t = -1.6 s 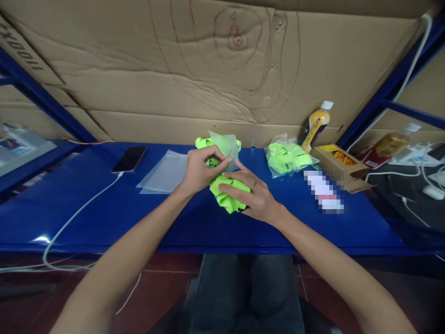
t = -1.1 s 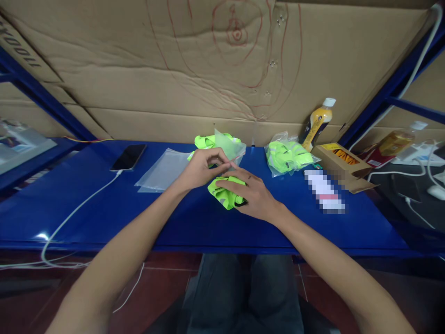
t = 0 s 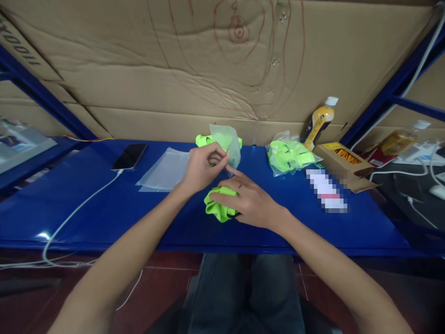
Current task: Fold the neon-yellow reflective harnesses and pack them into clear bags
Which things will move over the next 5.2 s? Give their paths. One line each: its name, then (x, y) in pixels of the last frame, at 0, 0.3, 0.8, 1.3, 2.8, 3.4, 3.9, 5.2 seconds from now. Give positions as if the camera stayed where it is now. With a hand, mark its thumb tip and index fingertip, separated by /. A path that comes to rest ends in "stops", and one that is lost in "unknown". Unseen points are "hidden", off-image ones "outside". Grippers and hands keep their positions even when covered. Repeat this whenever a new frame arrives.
clear plastic bag: (227, 145) (233, 149) (234, 135) (235, 147) (237, 152) (224, 157) (234, 150) (227, 165)
neon-yellow reflective harness: (222, 204) (230, 192) (229, 195) (241, 177) (228, 197) (222, 199) (258, 175) hidden
left hand: (231, 160)/(225, 162) (234, 169)/(230, 168) (230, 169)/(232, 169) (224, 175)/(240, 148) (224, 168)/(227, 168) (212, 155)/(210, 155) unknown
right hand: (232, 197)/(212, 195) (231, 195)/(218, 185) (230, 196)/(218, 190) (234, 188)/(239, 169) (234, 197)/(219, 191) (229, 193)/(215, 193) (254, 188)/(250, 162) unknown

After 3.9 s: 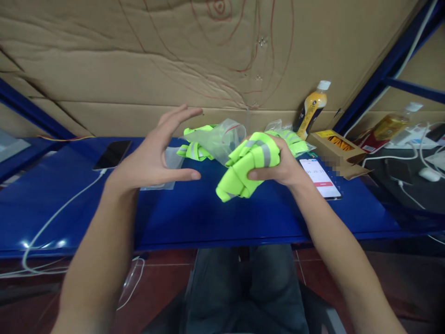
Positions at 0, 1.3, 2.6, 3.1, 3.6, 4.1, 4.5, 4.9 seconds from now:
clear plastic bag: (219, 140) (217, 158) (195, 157) (196, 163) (196, 165) (200, 168) stops
neon-yellow reflective harness: (247, 166) hidden (231, 158) (232, 166) (232, 167) (229, 170) stops

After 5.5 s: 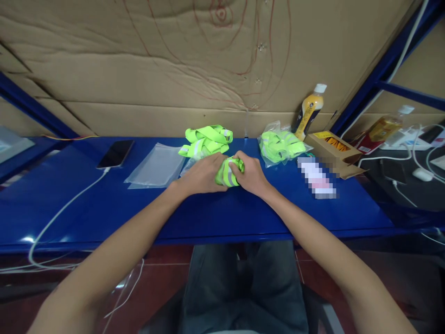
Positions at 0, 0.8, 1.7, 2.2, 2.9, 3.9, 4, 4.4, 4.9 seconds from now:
clear plastic bag: (200, 172) (199, 172) (195, 162) (197, 163) (197, 161) (191, 174) (193, 171) (221, 164) (213, 168)
neon-yellow reflective harness: (229, 172) (229, 171) (227, 159) (225, 163) (215, 161) (186, 173) (188, 171) (219, 167) (212, 171)
left hand: (224, 184)/(228, 167) (231, 191)/(225, 166) (226, 173)/(223, 149) (228, 174)/(224, 152) (225, 168)/(219, 146) (222, 172)/(226, 147) (226, 174)/(228, 146) (225, 148)/(216, 146) (228, 153)/(227, 151)
right hand: (229, 163)/(234, 165) (227, 175)/(229, 167) (224, 165)/(231, 149) (222, 166)/(220, 163) (220, 166)/(218, 164) (208, 189)/(220, 190) (211, 183)/(219, 185) (238, 146)/(238, 153) (230, 152)/(233, 155)

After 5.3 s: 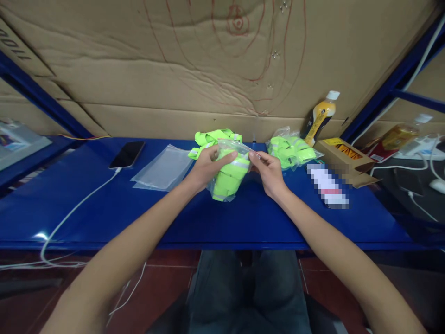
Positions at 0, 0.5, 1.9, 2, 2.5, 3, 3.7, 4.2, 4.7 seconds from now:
clear plastic bag: (230, 172) (233, 175) (246, 181) (245, 169) (265, 147) (261, 144) (265, 143) stops
neon-yellow reflective harness: (230, 173) (235, 176) (248, 183) (245, 171) (265, 149) (261, 144) (265, 143) stops
neon-yellow reflective harness: (218, 137) (218, 137) (218, 137) (218, 137) (218, 137) (218, 137) (234, 118) (272, 88) (270, 112)
left hand: (240, 152)/(236, 152) (231, 146)/(228, 153) (244, 166)/(235, 160) (239, 159)/(230, 151) (236, 159)/(229, 149) (227, 158)/(226, 152) (221, 155)/(215, 139) (267, 132)/(253, 88) (250, 112)/(254, 98)
right hand: (248, 152)/(247, 159) (254, 148)/(254, 153) (249, 153)/(247, 155) (237, 165)/(240, 157) (258, 153)/(273, 152) (258, 144)/(262, 137) (243, 94)/(245, 104) (302, 35)/(280, 66) (272, 60)/(274, 75)

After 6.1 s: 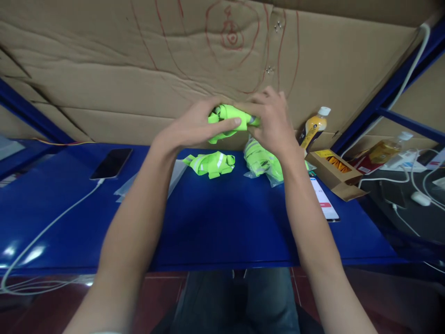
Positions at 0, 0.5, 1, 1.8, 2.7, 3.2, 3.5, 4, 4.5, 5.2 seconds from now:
neon-yellow reflective harness: (232, 121) (230, 124) (240, 121) (229, 124) (212, 87) (224, 127) (231, 119) (236, 105) (226, 94) (245, 109)
left hand: (244, 122)/(238, 112) (236, 145)/(239, 109) (240, 112)/(237, 129) (233, 102)/(234, 129) (218, 89)/(226, 85) (223, 120)/(223, 106) (234, 129)/(226, 117) (242, 119)/(233, 107) (215, 92)/(216, 95) (241, 104)/(228, 89)
right hand: (246, 123)/(234, 118) (239, 139)/(237, 113) (250, 119)/(243, 111) (240, 129)/(248, 121) (227, 114)/(233, 119) (230, 132)/(238, 110) (236, 134)/(241, 128) (245, 120)/(234, 112) (244, 126)/(242, 125) (236, 132)/(240, 125)

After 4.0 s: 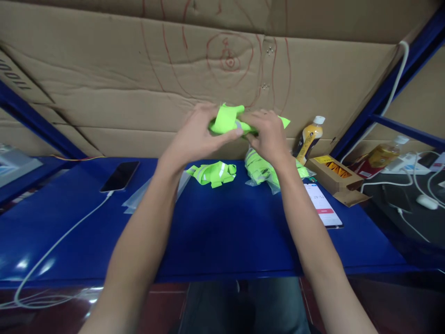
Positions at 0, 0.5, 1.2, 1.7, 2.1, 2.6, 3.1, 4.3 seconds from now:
neon-yellow reflective harness: (234, 121) (224, 112) (242, 125) (238, 132) (237, 134) (216, 115) (208, 120) (233, 139)
left hand: (240, 133)/(231, 122) (215, 110)/(216, 112) (238, 121)/(226, 108) (241, 154)/(236, 108) (245, 131)/(234, 106) (180, 94)/(178, 87) (147, 73)/(148, 82) (224, 134)/(217, 118)
right hand: (243, 132)/(233, 125) (243, 138)/(241, 137) (235, 144)/(239, 137) (225, 134)/(231, 130) (232, 108)/(237, 131) (247, 93)/(240, 111) (263, 105)/(260, 122) (237, 140)/(248, 131)

